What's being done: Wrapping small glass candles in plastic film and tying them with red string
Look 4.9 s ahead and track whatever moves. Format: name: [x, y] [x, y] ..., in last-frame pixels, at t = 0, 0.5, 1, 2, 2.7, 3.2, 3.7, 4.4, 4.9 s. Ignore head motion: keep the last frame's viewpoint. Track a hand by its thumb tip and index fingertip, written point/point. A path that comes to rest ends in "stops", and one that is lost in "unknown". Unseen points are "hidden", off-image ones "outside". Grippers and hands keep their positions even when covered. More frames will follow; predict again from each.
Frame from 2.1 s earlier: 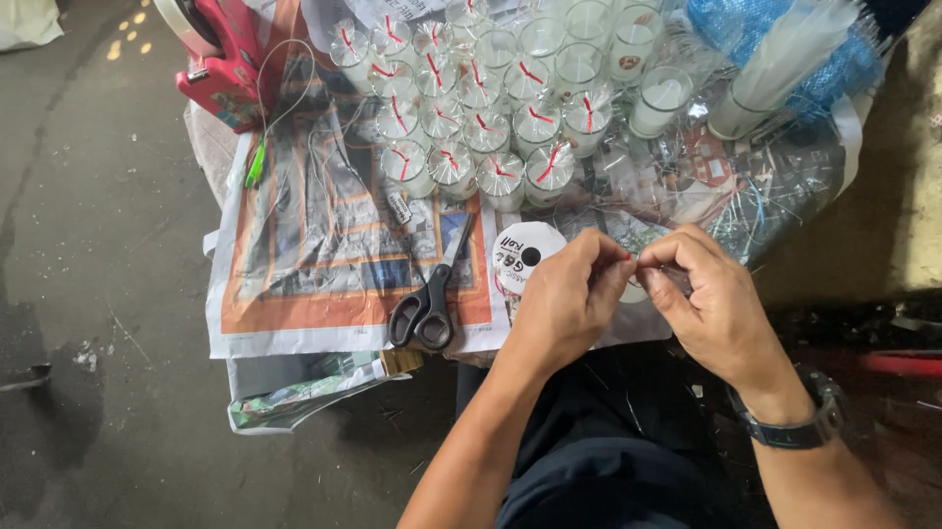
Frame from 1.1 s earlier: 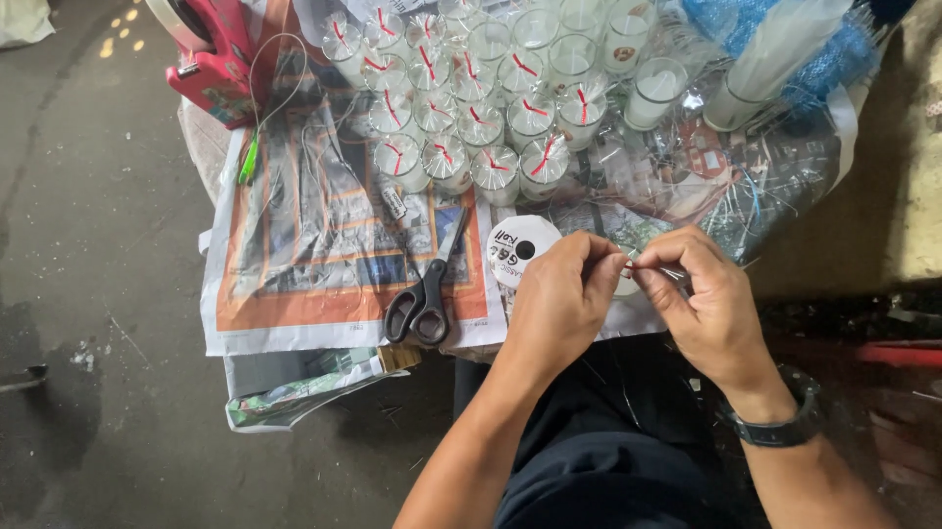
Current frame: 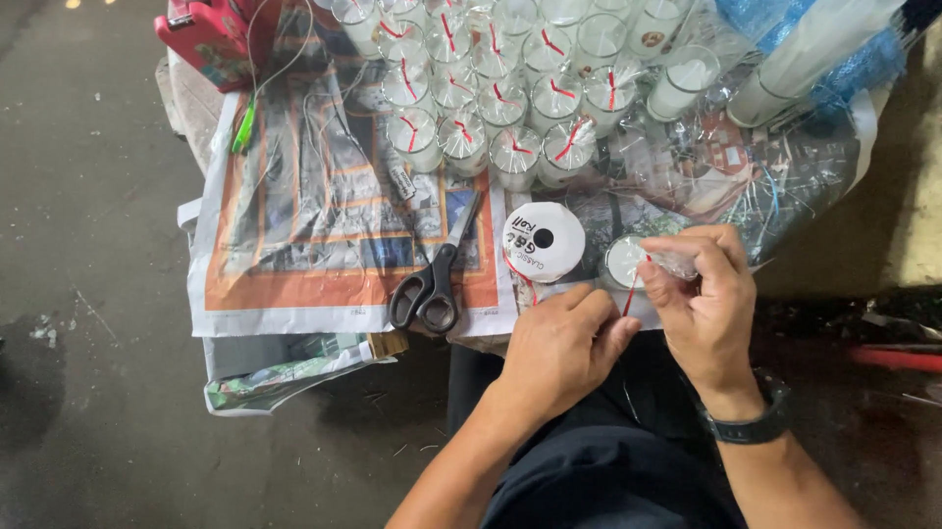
film-wrapped glass candle: [631, 263] [623, 261] [636, 259] [636, 259] [636, 259] [636, 259] [643, 259] [630, 135] [618, 144]
black-handled scissors: [440, 269] [440, 269] [440, 269] [624, 368] [637, 332] [538, 279] [532, 241] [438, 245] [437, 253]
red ribbon end: [630, 297] [645, 282] [607, 311] stops
left hand: [634, 321]/[606, 327] [656, 333]/[630, 350] [537, 306]/[518, 270] [634, 432]/[630, 378] [638, 388]/[648, 343] [504, 322]/[516, 261] [547, 272]/[553, 235] [420, 297]/[409, 244] [408, 273]/[412, 265]
right hand: [639, 262]/[646, 238] [637, 228]/[643, 242] [650, 273]/[666, 215] [667, 272]/[663, 265] [676, 268]/[679, 278] [672, 230]/[660, 205] [678, 225]/[668, 223] [608, 170]/[649, 92] [699, 73]/[702, 54]

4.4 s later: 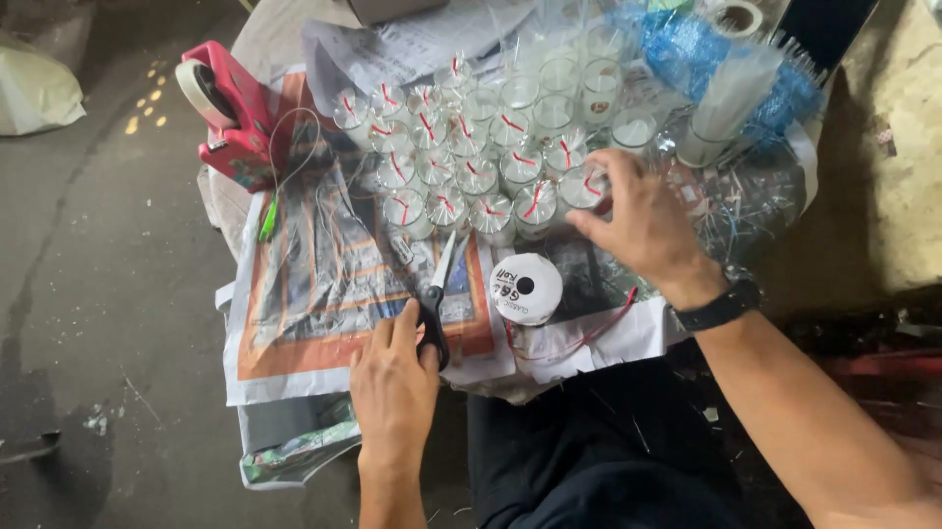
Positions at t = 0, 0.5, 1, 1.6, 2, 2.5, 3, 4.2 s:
film-wrapped glass candle: [631, 135] [623, 145] [624, 272] [603, 302] [603, 302] [601, 304] [605, 304] [608, 312]
thin white string: hidden hidden hidden [321, 199] [283, 183] [415, 282] [564, 394] [582, 356]
left hand: [423, 349]/[409, 302] [411, 328]/[415, 321] [307, 245]/[313, 244] [325, 189]/[317, 179] [204, 119]/[216, 121] [568, 340]/[547, 283] [611, 337]/[585, 276] [598, 311]/[593, 309]
right hand: [570, 221]/[593, 154] [635, 133]/[634, 119] [670, 265]/[682, 246] [698, 341]/[700, 317] [711, 323]/[714, 299] [601, 341]/[599, 261] [592, 350]/[606, 258] [629, 315]/[616, 291]

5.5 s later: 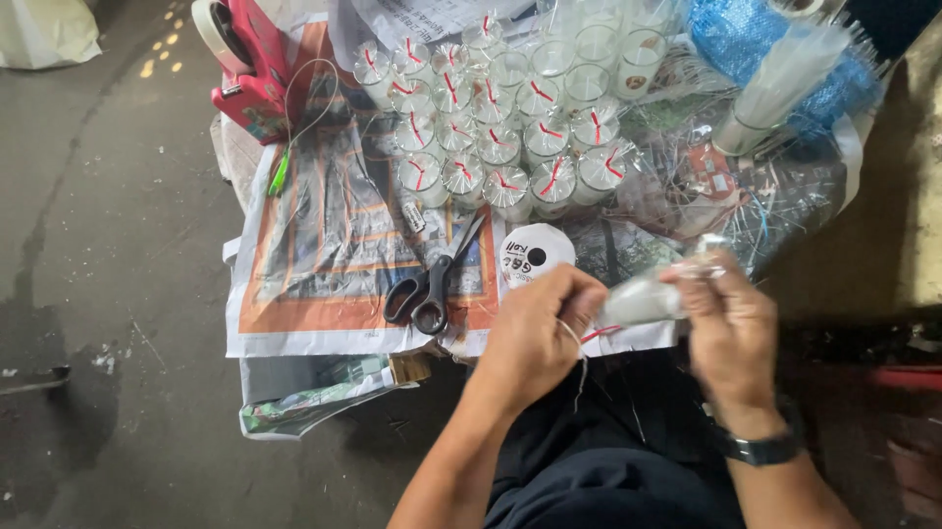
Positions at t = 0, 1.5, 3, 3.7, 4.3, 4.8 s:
film-wrapped glass candle: [643, 301] [649, 323] [669, 256] [639, 311] [628, 297] [623, 308]
thin white string: [577, 350] hidden [693, 335] hidden hidden [594, 279]
left hand: [600, 291]/[598, 293] [625, 301]/[608, 310] [686, 379]/[676, 373] [630, 361]/[635, 384] [637, 359]/[630, 374] [576, 296]/[590, 254]
right hand: [682, 275]/[664, 286] [697, 302]/[674, 306] [744, 281]/[727, 275] [640, 293]/[656, 307] [652, 325]/[622, 309] [622, 293]/[620, 298]

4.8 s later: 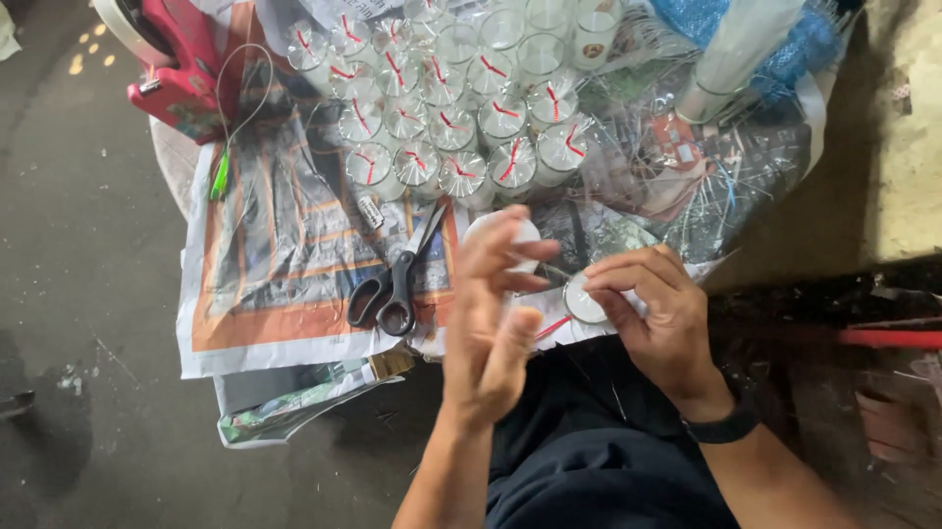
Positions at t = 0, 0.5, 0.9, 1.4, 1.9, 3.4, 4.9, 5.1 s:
film-wrapped glass candle: [589, 298] [599, 299] [602, 298] [592, 301] [597, 302] [589, 290] [609, 301] [603, 301]
thin white string: [556, 270] [584, 245] [657, 344] [602, 277] [588, 276] [618, 360] [630, 297] [624, 275]
left hand: [531, 300]/[545, 250] [590, 291]/[590, 294] [598, 286]/[596, 285] [596, 272]/[593, 270] [582, 281]/[589, 292] [536, 234]/[520, 211] [605, 273]/[609, 276] [601, 273]/[598, 266]
right hand: [586, 282]/[585, 287] [599, 278]/[592, 283] [598, 278]/[600, 280] [610, 274]/[605, 281] [580, 309]/[597, 287] [696, 391]/[675, 402] [626, 290]/[628, 291] [618, 297]/[615, 294]

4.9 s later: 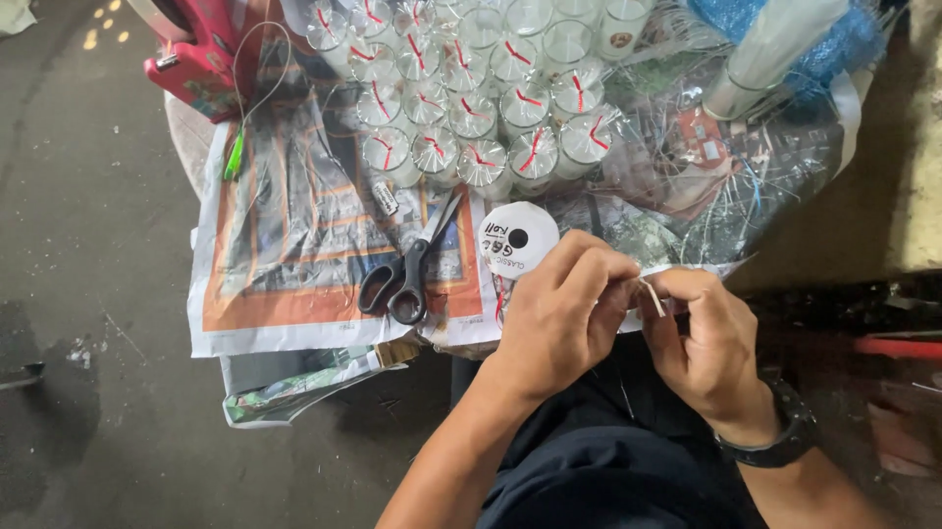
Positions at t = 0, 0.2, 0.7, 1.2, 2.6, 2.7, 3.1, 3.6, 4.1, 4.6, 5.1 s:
film-wrapped glass candle: [630, 300] [624, 299] [605, 286] [605, 286] [605, 286] [605, 286] [605, 286] [605, 286] [605, 286] [605, 286] [634, 268]
black-handled scissors: [412, 262] [412, 262] [412, 262] [412, 262] [471, 362] [534, 381] [594, 378] [590, 369] [591, 361] [498, 346] [428, 256]
thin white string: [652, 297] [647, 274] [635, 277] [645, 298] [596, 242] [617, 244] [711, 253] [737, 272] [731, 283] [713, 246] hidden
left hand: [630, 272]/[634, 275] [625, 271]/[622, 264] [620, 283]/[620, 292] [567, 277]/[556, 280] [489, 419]/[504, 365] [540, 450]/[561, 391] [593, 455]/[613, 404] [589, 438]/[611, 397] [590, 425]/[609, 390] [493, 400]/[494, 332] [449, 312]/[442, 282]
right hand: [648, 290]/[651, 290] [640, 296]/[637, 293] [652, 280]/[643, 282] [681, 308]/[683, 303] [629, 292]/[635, 268] [646, 288]/[656, 269] [666, 295]/[683, 286] [673, 312]/[684, 304] [664, 331]/[667, 324] [695, 294]/[712, 222] [644, 272]/[649, 229]

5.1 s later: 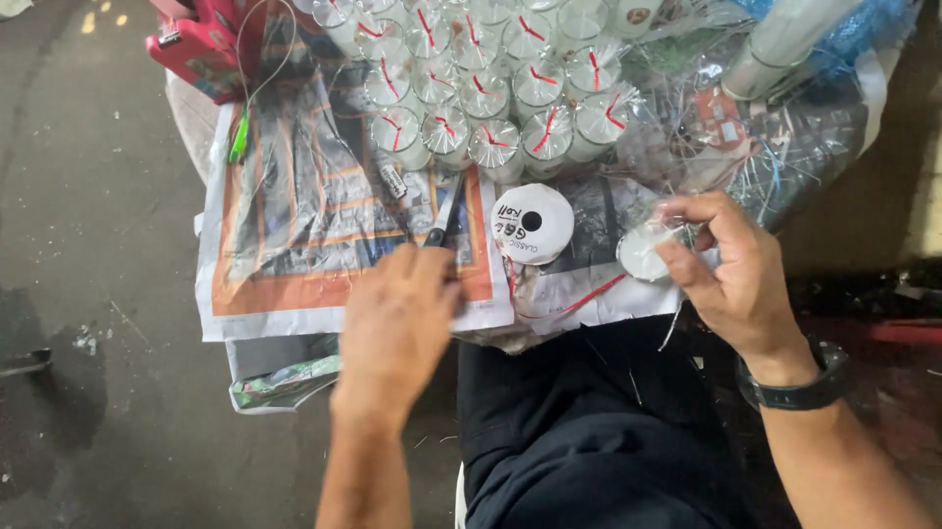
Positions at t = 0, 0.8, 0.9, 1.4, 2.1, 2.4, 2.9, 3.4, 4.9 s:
film-wrapped glass candle: [648, 251] [617, 273] [615, 275] [615, 275] [618, 275] [626, 272] [631, 282] [631, 282] [609, 269]
red ribbon end: [592, 295] [577, 235] [580, 230] [617, 246] [623, 253] [625, 256] [630, 261] [635, 251] [616, 288]
left hand: [457, 298]/[450, 267] [541, 251]/[543, 254] [551, 243]/[549, 245] [593, 245]/[586, 242] [617, 298]/[621, 293] [609, 298]/[611, 290] [613, 266]/[613, 270] [633, 252]/[623, 248] [611, 317]/[591, 313]
right hand: [657, 255]/[662, 212] [611, 312]/[616, 250] [648, 308]/[645, 226] [638, 250]/[643, 253] [642, 289]/[649, 262] [630, 285]/[599, 234] [637, 263]/[628, 254] [646, 261]/[646, 265] [621, 272]/[626, 254]

